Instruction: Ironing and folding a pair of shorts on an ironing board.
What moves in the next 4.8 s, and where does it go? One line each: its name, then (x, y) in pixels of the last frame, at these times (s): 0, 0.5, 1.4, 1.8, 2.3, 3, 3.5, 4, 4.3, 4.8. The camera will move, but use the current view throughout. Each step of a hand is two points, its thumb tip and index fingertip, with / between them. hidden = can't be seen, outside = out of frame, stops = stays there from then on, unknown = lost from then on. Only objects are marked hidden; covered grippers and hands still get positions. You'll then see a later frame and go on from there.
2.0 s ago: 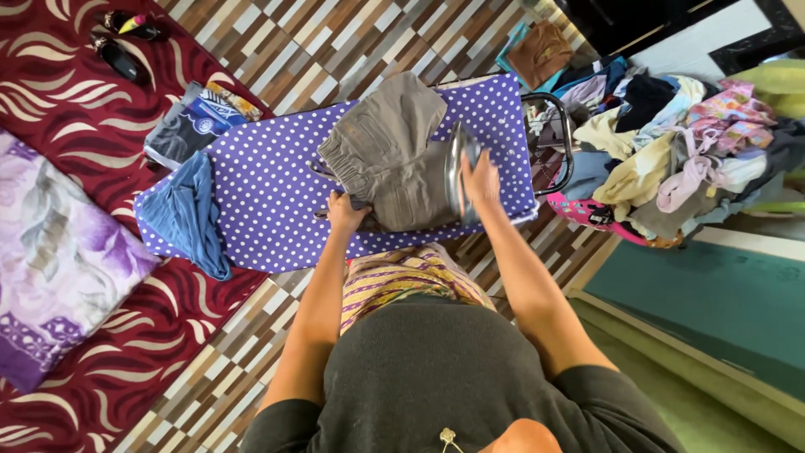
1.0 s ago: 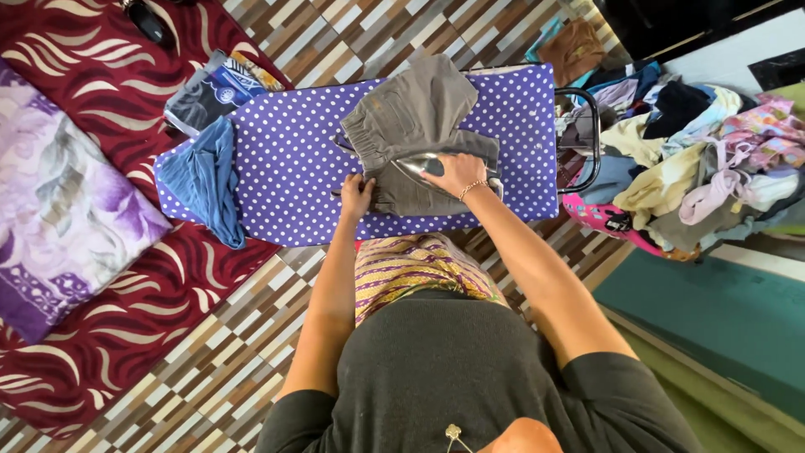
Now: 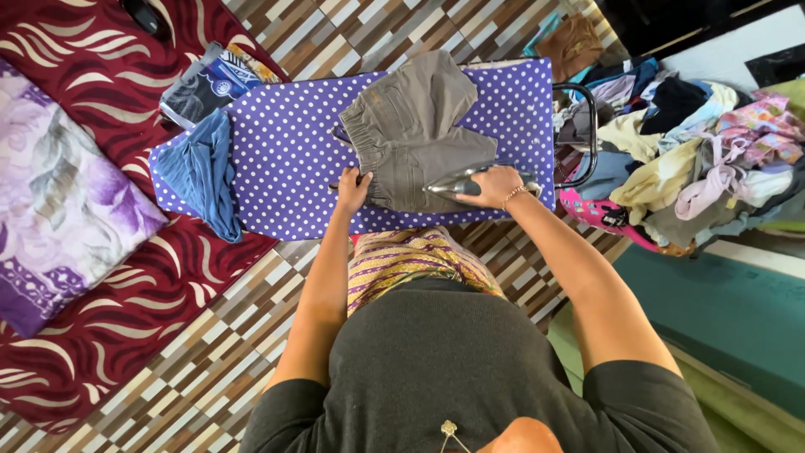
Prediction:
clothes iron: (475, 187) (469, 195) (439, 199) (442, 182) (465, 187) (448, 202) (449, 193) (468, 174) (458, 172) (474, 155)
left hand: (373, 170)/(365, 173) (375, 170)/(365, 173) (376, 202)/(369, 200) (376, 200)/(370, 196) (370, 194)/(361, 191) (389, 204)/(389, 169) stops
right hand: (456, 198)/(478, 184) (448, 208)/(470, 201) (420, 210)/(438, 194) (419, 185)/(438, 165) (454, 175)/(471, 179) (435, 184)/(446, 198) (443, 178)/(454, 183) (467, 146)/(471, 159) (456, 140)/(455, 158) (472, 144)/(496, 134)

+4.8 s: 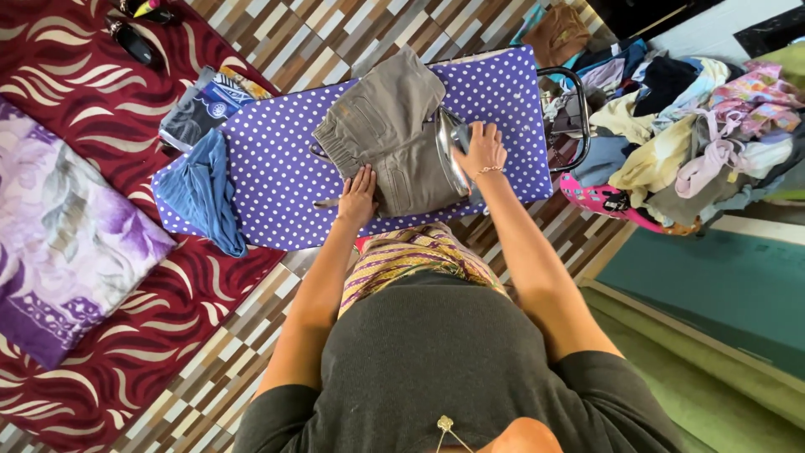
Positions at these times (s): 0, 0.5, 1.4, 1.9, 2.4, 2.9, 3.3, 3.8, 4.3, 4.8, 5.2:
gray-brown drawstring shorts: (390, 137) (390, 137) (390, 137) (390, 137) (390, 137) (390, 137) (388, 146) (390, 144) (387, 140) (344, 163) (353, 174)
clothes iron: (457, 154) (458, 154) (459, 154) (460, 154) (463, 157) (456, 169) (418, 202) (428, 182) (483, 187) (520, 173) (539, 153)
left hand: (378, 205)/(374, 168) (379, 203)/(376, 167) (382, 202)/(377, 167) (384, 204)/(378, 167) (384, 203)/(379, 168) (377, 204)/(374, 172) (350, 198)/(339, 186) (349, 186)/(345, 194) (344, 183)/(340, 189) (392, 171)/(386, 164) (402, 231)/(412, 222)
right hand: (454, 143)/(477, 130) (453, 152)/(468, 121) (454, 153)/(473, 107) (456, 151)/(477, 108) (461, 146)/(483, 136) (446, 169)/(470, 159) (399, 217)/(417, 195) (409, 192)/(426, 172) (474, 176)/(499, 182) (515, 159)/(535, 159) (519, 151)/(537, 124)

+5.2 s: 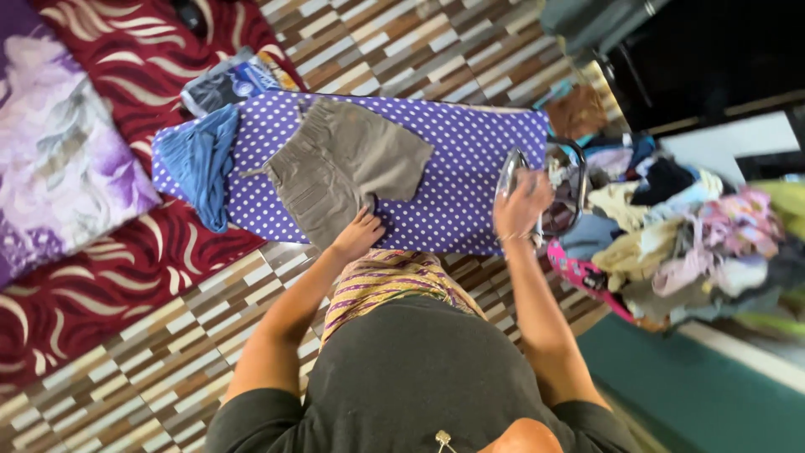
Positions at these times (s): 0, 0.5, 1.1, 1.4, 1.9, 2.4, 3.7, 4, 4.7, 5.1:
gray-brown drawstring shorts: (342, 167) (316, 171) (331, 168) (321, 177) (314, 135) (349, 179) (360, 190) stops
clothes iron: (518, 196) (508, 191) (508, 191) (508, 191) (508, 191) (508, 191) (508, 191) (516, 191) (389, 186) (377, 228)
left hand: (374, 236)/(385, 230) (284, 220)/(286, 213) (330, 203)/(335, 186) (308, 195)/(318, 178) (318, 184)/(338, 177) (384, 204)/(392, 187) (440, 189)/(439, 152) (432, 187)/(423, 147) (361, 248)/(341, 199) (336, 240)/(329, 201)
right hand: (500, 188)/(523, 168) (397, 174)/(394, 173) (401, 184)/(407, 175) (381, 145)/(375, 139) (398, 120)/(389, 98) (408, 192)/(402, 183) (499, 169)/(527, 151) (522, 165)/(544, 174) (381, 174)/(393, 185) (362, 222)/(384, 215)

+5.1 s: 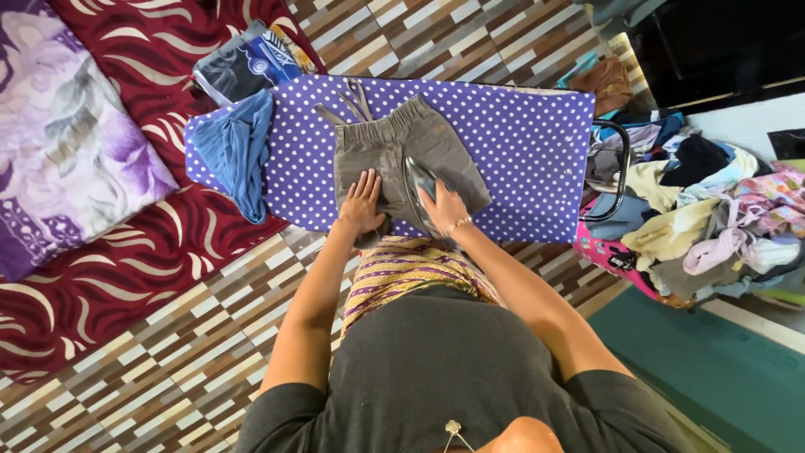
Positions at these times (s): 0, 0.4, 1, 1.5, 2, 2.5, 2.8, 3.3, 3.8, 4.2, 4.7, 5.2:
clothes iron: (429, 198) (429, 186) (450, 162) (449, 146) (421, 119) (423, 148) (415, 113) (462, 173) (440, 169) (433, 166) (439, 149) (442, 152)
left hand: (385, 210)/(378, 171) (394, 227)/(377, 171) (396, 222)/(376, 168) (409, 218)/(377, 169) (391, 198)/(373, 142) (395, 200)/(375, 142) (391, 199)/(375, 143) (393, 199)/(376, 142) stops
right hand: (417, 190)/(437, 184) (419, 175)/(435, 177) (440, 159)/(458, 145) (444, 129)/(459, 129) (408, 113)/(429, 109) (408, 145)/(427, 134) (403, 105)/(424, 100) (458, 173)/(472, 161) (426, 174)/(442, 161) (421, 162)/(437, 151) (426, 146)/(444, 141) (421, 147)/(442, 142)

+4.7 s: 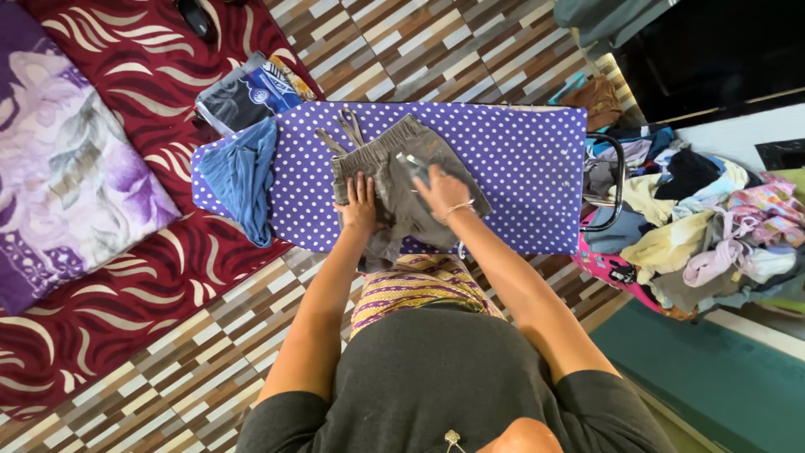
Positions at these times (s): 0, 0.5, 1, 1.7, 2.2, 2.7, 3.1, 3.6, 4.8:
clothes iron: (426, 182) (430, 185) (429, 175) (445, 205) (436, 224) (445, 186) (467, 220) (433, 240) (427, 217)
left hand: (390, 230)/(368, 174) (389, 230)/(368, 175) (387, 228)/(367, 173) (383, 225)/(367, 174) (388, 228)/(367, 177) (404, 223)/(373, 192) (373, 222)/(375, 194) (379, 230)/(374, 196) (385, 235)/(377, 197)
right hand: (413, 181)/(431, 175) (408, 182)/(429, 175) (422, 162)/(439, 162) (434, 200)/(453, 198) (433, 226)/(449, 219) (438, 183)/(459, 182) (452, 240)/(474, 225) (424, 272)/(441, 248) (416, 207)/(424, 219)

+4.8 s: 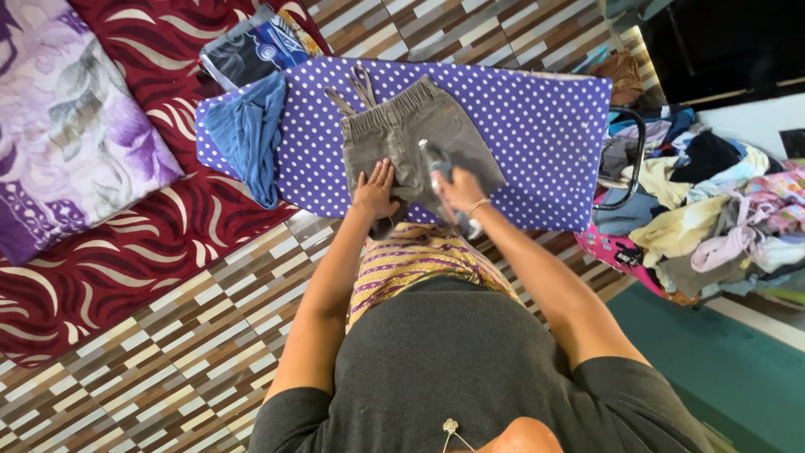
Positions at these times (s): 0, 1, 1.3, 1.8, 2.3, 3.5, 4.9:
clothes iron: (444, 184) (474, 144) (446, 144) (452, 141) (477, 162) (457, 175) (417, 143)
right hand: (434, 172)/(441, 186) (463, 135)/(479, 134) (428, 143)/(447, 127) (443, 128)/(463, 137) (469, 154)/(487, 159) (458, 150)/(451, 171) (403, 134)/(422, 140)

